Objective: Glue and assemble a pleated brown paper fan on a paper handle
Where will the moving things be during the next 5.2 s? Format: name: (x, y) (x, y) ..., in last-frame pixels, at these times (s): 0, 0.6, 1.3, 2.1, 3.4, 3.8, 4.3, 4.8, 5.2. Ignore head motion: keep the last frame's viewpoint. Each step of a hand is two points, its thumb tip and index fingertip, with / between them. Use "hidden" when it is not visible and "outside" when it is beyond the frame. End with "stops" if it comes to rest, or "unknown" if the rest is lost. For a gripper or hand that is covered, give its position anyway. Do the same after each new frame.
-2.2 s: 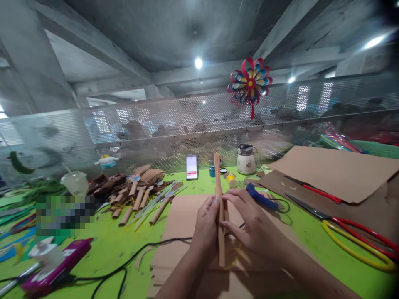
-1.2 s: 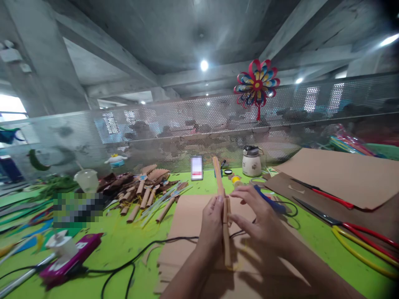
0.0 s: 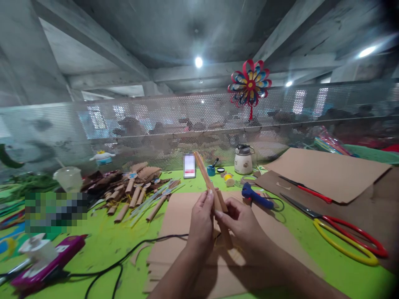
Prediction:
left hand: (215, 193)/(219, 191) (221, 197)/(220, 192) (221, 196)/(224, 195) (221, 198)/(223, 198) (221, 197)/(224, 198) (215, 193)/(214, 198) (222, 195)/(225, 192) (224, 197)/(228, 195) (225, 197)/(227, 195)
right hand: (215, 212)/(220, 213) (220, 209)/(225, 212) (220, 209)/(222, 210) (223, 210)/(224, 209) (224, 211)/(223, 211) (243, 182)/(239, 189) (238, 188)/(237, 197) (231, 200)/(233, 209) (230, 201)/(232, 211)

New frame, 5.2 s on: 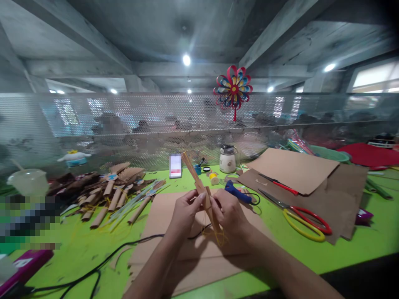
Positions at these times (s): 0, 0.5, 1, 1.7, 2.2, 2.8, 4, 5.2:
pleated brown paper fan with handle: (204, 198) (204, 197) (193, 188) (191, 206) (190, 206) (192, 210) (196, 212) (196, 213)
blue hot glue gun: (237, 193) (237, 193) (237, 193) (232, 190) (232, 189) (234, 185) (233, 192) (228, 194)
left hand: (207, 195)/(209, 193) (208, 196)/(209, 194) (194, 185)/(196, 184) (193, 199)/(191, 206) (193, 200)/(196, 202) (195, 202)/(198, 207) (198, 204)/(199, 210) (199, 203)/(203, 205)
right hand: (212, 199)/(214, 208) (211, 200)/(213, 207) (210, 199)/(211, 208) (231, 194)/(233, 190) (234, 194)/(235, 192) (233, 194)/(229, 198) (236, 200)/(235, 208) (231, 200)/(234, 209)

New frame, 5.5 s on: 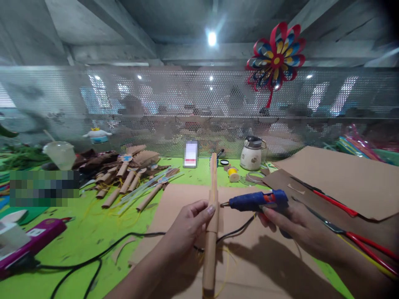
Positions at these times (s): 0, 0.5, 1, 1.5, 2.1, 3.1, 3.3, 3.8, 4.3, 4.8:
blue hot glue gun: (261, 201) (261, 205) (262, 203) (259, 203) (258, 204) (258, 206) (257, 208) (257, 203) (259, 201) (262, 202)
left hand: (217, 208)/(226, 207) (216, 207)/(224, 208) (216, 206)/(224, 212) (218, 206)/(225, 211) (216, 207)/(221, 214) (215, 206)/(223, 209) (215, 205)/(222, 211) (216, 206)/(225, 211) (215, 206)/(222, 213) (214, 206)/(222, 207)
right hand: (266, 211)/(268, 224) (266, 217)/(268, 225) (267, 215)/(267, 219) (264, 214)/(264, 223) (265, 215)/(267, 226) (262, 215)/(267, 228) (262, 218)/(267, 231) (263, 214)/(269, 227) (264, 213)/(269, 223) (267, 215)/(265, 219)

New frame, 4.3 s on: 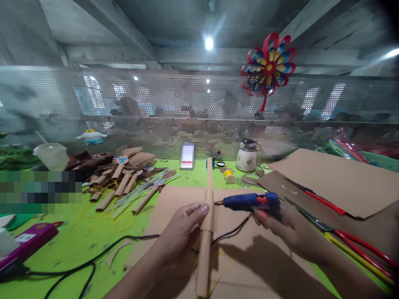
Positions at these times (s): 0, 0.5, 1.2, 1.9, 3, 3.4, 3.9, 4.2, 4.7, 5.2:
blue hot glue gun: (253, 202) (256, 202) (259, 200) (258, 200) (259, 199) (257, 204) (253, 203) (254, 202) (251, 210) (252, 211)
right hand: (258, 212)/(263, 223) (261, 215)/(259, 219) (263, 211)/(266, 222) (264, 211)/(267, 222) (263, 209)/(267, 221) (262, 213)/(265, 225) (258, 213)/(260, 228) (260, 212)/(259, 226) (256, 219)/(257, 233) (258, 221)/(260, 235)

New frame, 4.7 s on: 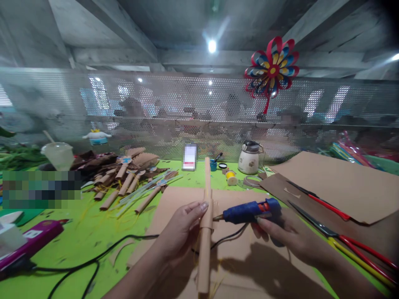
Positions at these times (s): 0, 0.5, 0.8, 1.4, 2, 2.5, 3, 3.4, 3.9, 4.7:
left hand: (209, 204)/(216, 212) (209, 204)/(215, 214) (209, 204)/(214, 212) (208, 203)/(214, 210) (209, 205)/(213, 213) (209, 204)/(212, 215) (209, 203)/(212, 214) (211, 206)/(212, 217) (214, 207)/(213, 218) (209, 205)/(210, 218)

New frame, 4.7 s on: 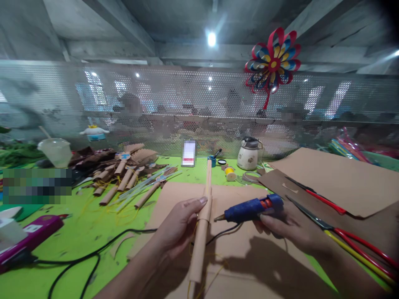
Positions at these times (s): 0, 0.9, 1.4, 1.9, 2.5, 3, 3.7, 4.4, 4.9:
pleated brown paper fan with handle: (205, 210) (205, 210) (205, 210) (209, 216) (212, 221) (210, 220) (207, 206) stops
blue hot glue gun: (255, 208) (253, 210) (261, 185) (262, 183) (252, 182) (245, 191) (251, 194) stops
left hand: (208, 200)/(208, 213) (208, 200)/(209, 211) (210, 200)/(217, 207) (213, 206)/(214, 214) (217, 212)/(215, 219) (219, 213)/(213, 221) (210, 202)/(210, 201) (211, 203)/(209, 198) (212, 205)/(213, 202)
right hand: (261, 219)/(263, 232) (261, 221)/(262, 234) (262, 194)/(261, 201) (262, 191)/(261, 192) (257, 188)/(254, 184) (246, 198)/(247, 191) unknown

